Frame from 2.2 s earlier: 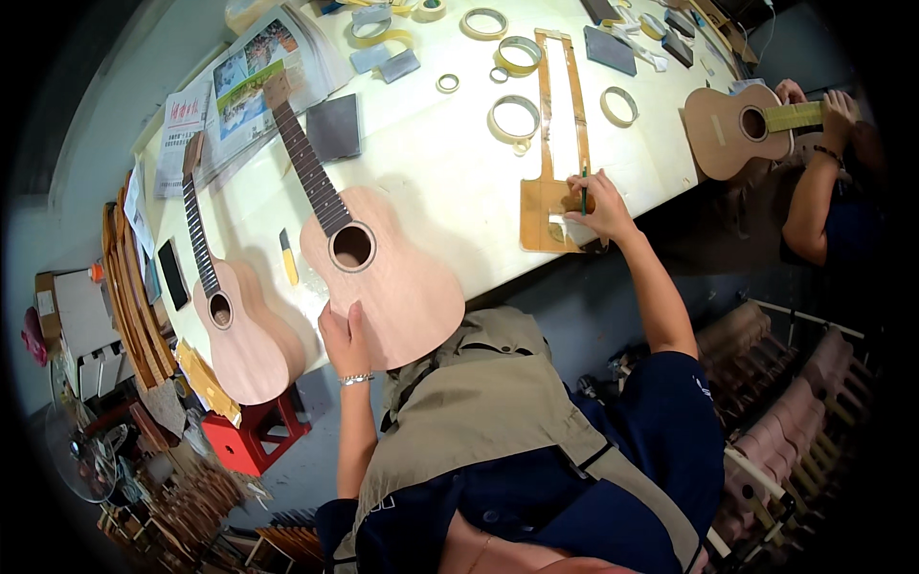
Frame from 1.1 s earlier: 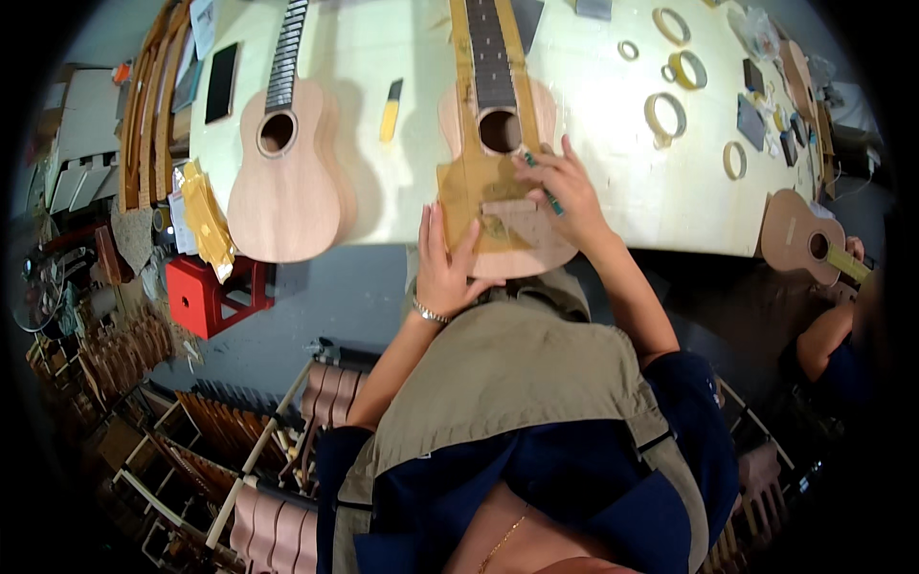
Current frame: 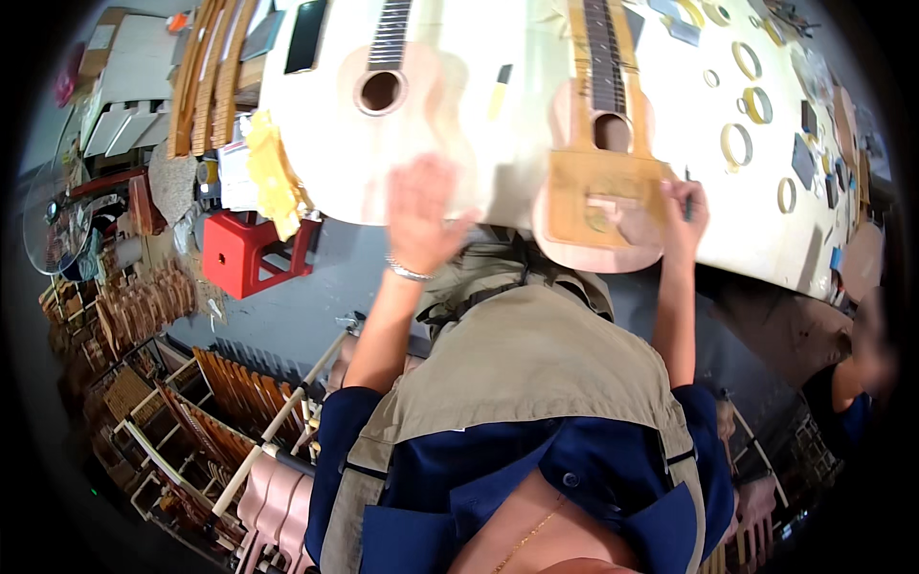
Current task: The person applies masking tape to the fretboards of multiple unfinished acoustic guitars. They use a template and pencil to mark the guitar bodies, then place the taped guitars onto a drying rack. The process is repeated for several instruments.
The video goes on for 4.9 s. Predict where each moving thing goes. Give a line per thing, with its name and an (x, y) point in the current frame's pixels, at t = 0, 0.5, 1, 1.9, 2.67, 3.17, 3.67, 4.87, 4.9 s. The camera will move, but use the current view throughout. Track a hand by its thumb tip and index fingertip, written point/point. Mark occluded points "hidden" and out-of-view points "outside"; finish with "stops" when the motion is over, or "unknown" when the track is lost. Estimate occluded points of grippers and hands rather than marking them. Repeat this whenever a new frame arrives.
unfinished wooden ukulele: (388, 122) (413, 116) (408, 117) stops
amber marking template: (607, 165) (399, 102) (378, 130) (384, 128) (764, 234) (736, 207) stops
green pencil: (688, 198) (494, 113) (403, 159) (373, 154) (779, 304) (758, 198) hidden (751, 196) (751, 196)
thin yellowish tape roll: (757, 106) (757, 106) (757, 106) (757, 106) (757, 106) (757, 106) (754, 89) (720, 12) (720, 12)
left hand: (476, 210)/(451, 164) (394, 213)/(349, 160) (409, 234)/(377, 172) (410, 236)/(380, 173) (373, 202)/(326, 154) (510, 198)/(466, 140) (493, 227)/(449, 186) (592, 189)/(591, 154) (600, 189)/(600, 159)
right hand: (665, 183)/(676, 200) (485, 103)/(503, 118) (423, 175)/(418, 141) (406, 147)/(414, 151) (762, 279)/(759, 299) (739, 205)/(740, 198) (740, 80)/(741, 83) (721, 164)/(739, 134) (714, 171)/(736, 139)

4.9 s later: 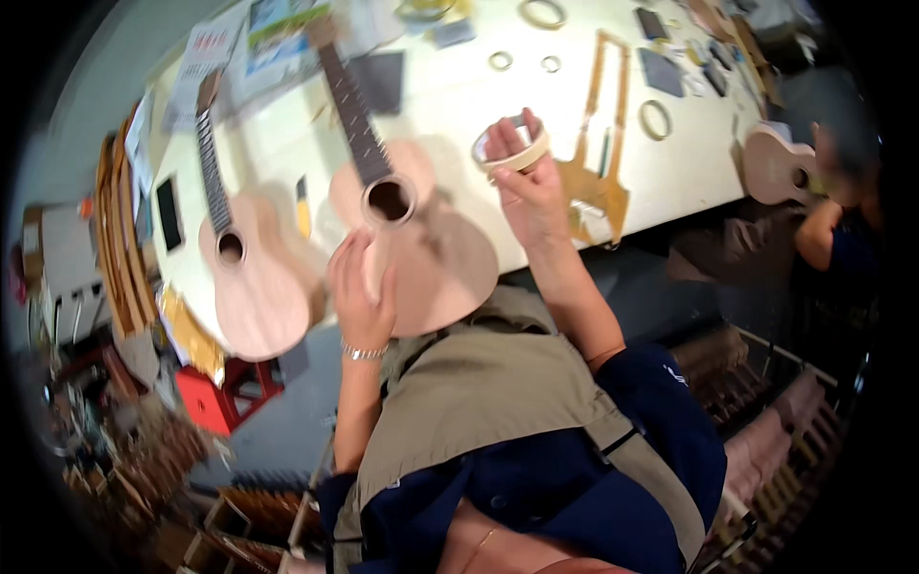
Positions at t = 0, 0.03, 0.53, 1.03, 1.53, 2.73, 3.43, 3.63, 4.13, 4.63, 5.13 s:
cream masking tape roll: (511, 145) (509, 151) (502, 227) (521, 243) (515, 234) (509, 230) (380, 270) (311, 288) (287, 303) (309, 279) (319, 277)
yellow-handled blade: (303, 207) (303, 207) (303, 207) (303, 207) (303, 207) (445, 285) (203, 294) (221, 296) hidden hidden hidden
left hand: (387, 265)/(367, 238) (392, 262)/(377, 237) (445, 250)/(438, 247) (401, 288)/(390, 290) (395, 279)/(380, 272) (439, 266)/(429, 271) (197, 284)/(193, 282) (218, 279)/(212, 277) (254, 327)/(250, 331) (261, 305)/(251, 307) (227, 308)/(223, 303)
right hand: (502, 164)/(528, 111) (494, 179)/(526, 119) (460, 247)/(460, 224) (489, 236)/(473, 216) (482, 235)/(461, 215) (475, 238)/(460, 225) (360, 277)/(369, 235) (299, 293)/(304, 253) (283, 316)/(276, 278) (304, 277)/(272, 260) (309, 277)/(279, 262)

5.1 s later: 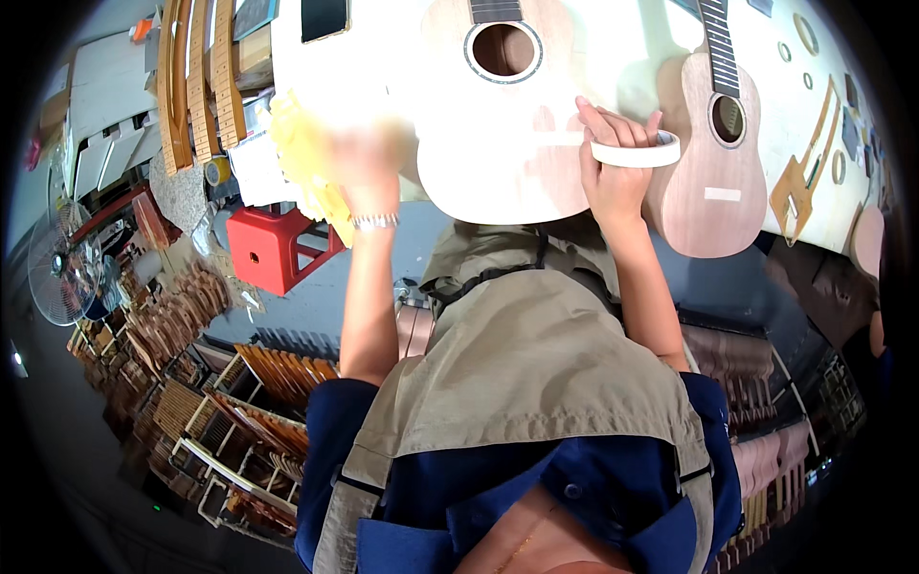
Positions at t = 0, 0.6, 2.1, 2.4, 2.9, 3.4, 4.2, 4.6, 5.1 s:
unfinished wooden ukulele: (722, 146) (722, 146) outside outside outside stops
unfinished wooden ukulele: (504, 92) (504, 92) (445, 66) (390, 131) (420, 120) stops
cream masking tape roll: (635, 149) (626, 145) hidden (784, 88) stops
yellow-handled blade: hidden (538, 172) hidden (415, 22) stops
left hand: (389, 136)/(378, 128) (532, 150)/(521, 153) (556, 45)/outside (559, 158)/(619, 146) (605, 159)/(615, 112) (587, 135)/(586, 101) (594, 129)/(597, 93) (596, 122)/(600, 87) (603, 117)/(605, 82)
right hand: (589, 137)/(576, 101) (582, 136)/(569, 107) (793, 68)/(798, 43) (688, 59)/(703, 30) outside unknown

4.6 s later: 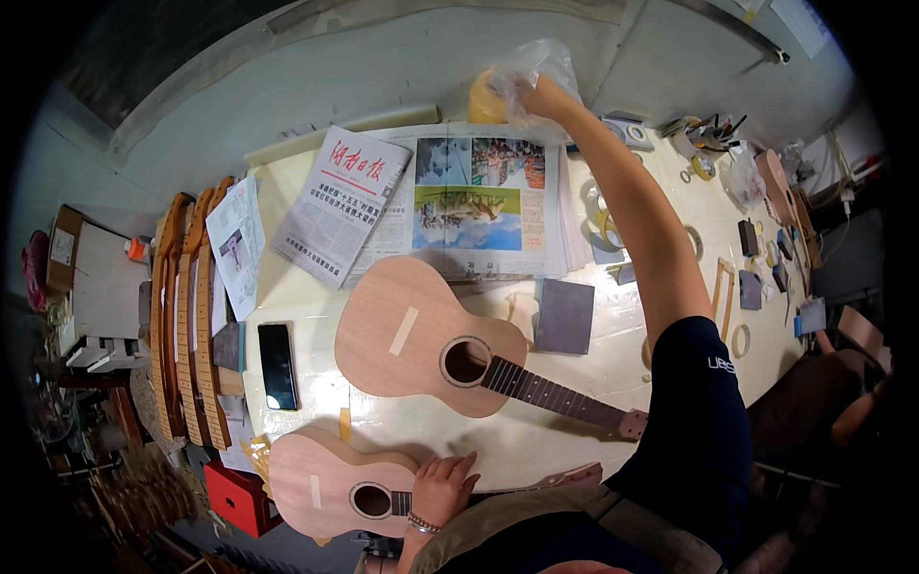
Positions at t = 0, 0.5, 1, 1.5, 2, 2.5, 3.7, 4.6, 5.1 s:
thick yellow masking tape roll: (497, 90) (514, 84) (595, 198) (578, 501) (548, 546) (566, 569) (603, 530) (629, 468) (621, 464)
clear plastic bag: (534, 86) (552, 88) (561, 101) hidden hidden hidden hidden hidden hidden
left hand: (476, 477)/(476, 454) (480, 472)/(480, 448) (477, 476)/(477, 453) (550, 544)/(553, 498) (513, 559)/(538, 549) outside/(521, 570) (553, 539)/(543, 534) (387, 478)/(384, 475) (384, 479)/(348, 457)
right hand: (504, 92)/(498, 84) (524, 108)/(518, 88) (592, 237)/(597, 177) (558, 492)/(550, 493) (601, 539)/(570, 522) outside/(581, 572) (577, 546)/(589, 526) (595, 467)/(649, 442) (594, 464)/(638, 440)

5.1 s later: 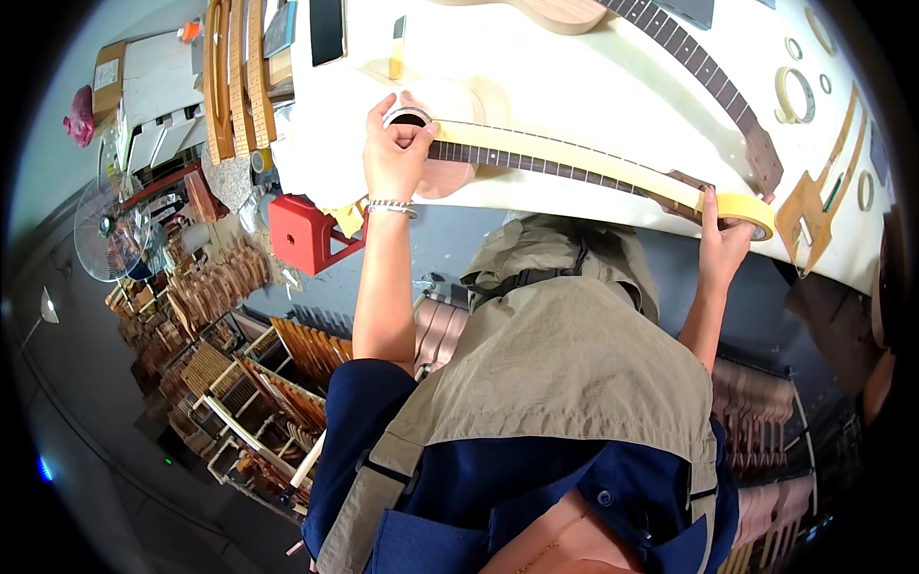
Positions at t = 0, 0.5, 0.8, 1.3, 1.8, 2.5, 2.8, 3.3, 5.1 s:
yellow-handled blade: (396, 47) (396, 47) (396, 47) (395, 48) (635, 189) (614, 188) (606, 188) (594, 187) (576, 188)
thick yellow masking tape roll: (738, 215) (736, 221) (733, 216) (732, 195) (727, 196) (724, 233) (723, 216) (760, 211) (736, 201)
left hand: (433, 127)/(392, 101) (475, 164)/(446, 115) (574, 204)/(554, 133) (398, 47)/(374, 49) (631, 190)/(618, 142) (614, 188)/(628, 156) (640, 197)/(636, 172) (418, 125)/(409, 123) (582, 196)/(584, 173)
right hand: (708, 192)/(760, 199) (702, 195)/(761, 205) (697, 187)/(755, 190) (695, 164)/(703, 153) (687, 164)/(706, 149) (669, 211)/(690, 209) (686, 204)/(726, 192) (751, 211)/(787, 183) (696, 169)/(745, 160)

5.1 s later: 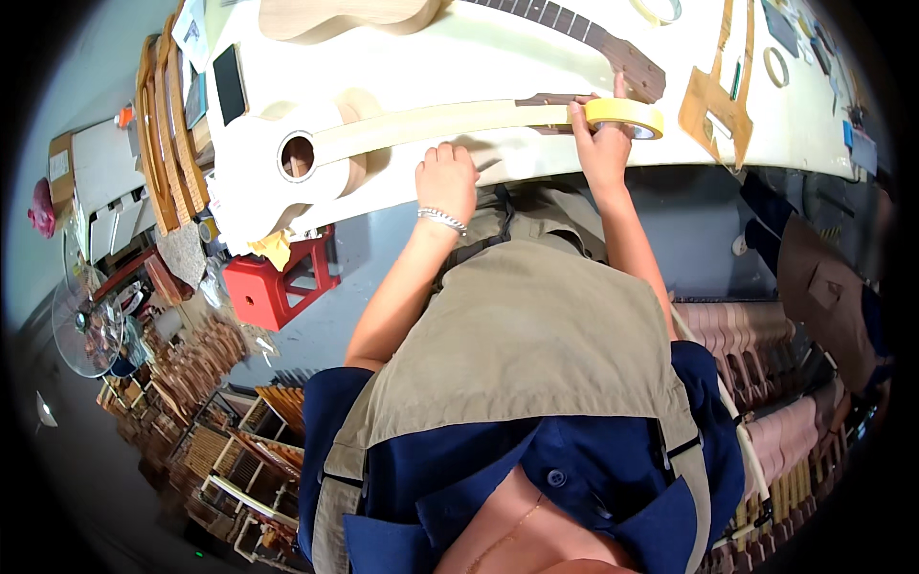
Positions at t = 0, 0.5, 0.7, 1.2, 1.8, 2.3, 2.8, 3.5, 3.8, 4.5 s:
yellow-handled blade: (467, 166) (510, 142) (505, 141) (490, 110) (471, 72) (471, 72) (471, 72) (504, 61) (582, 60) (553, 68)
thick yellow masking tape roll: (625, 119) (622, 118) (591, 156) (663, 107) (701, 98) (689, 112) (688, 110) (678, 106) (676, 104) (673, 93)
left hand: (475, 172)/(468, 150) (514, 131)/(497, 102) (509, 132)/(494, 104) (531, 78)/(525, 58) outside outside (450, 26)/outside (519, 72)/(512, 53) (586, 62)/(580, 32) (558, 73)/(557, 44)
right hand: (572, 106)/(619, 78) (569, 109)/(598, 78) (540, 148)/(540, 127) (618, 89)/(655, 71) (689, 93)/(714, 83) (659, 87)/(716, 96) (650, 81)/(710, 96) (638, 71)/(660, 69) (637, 68)/(678, 69) (623, 75)/(673, 59)

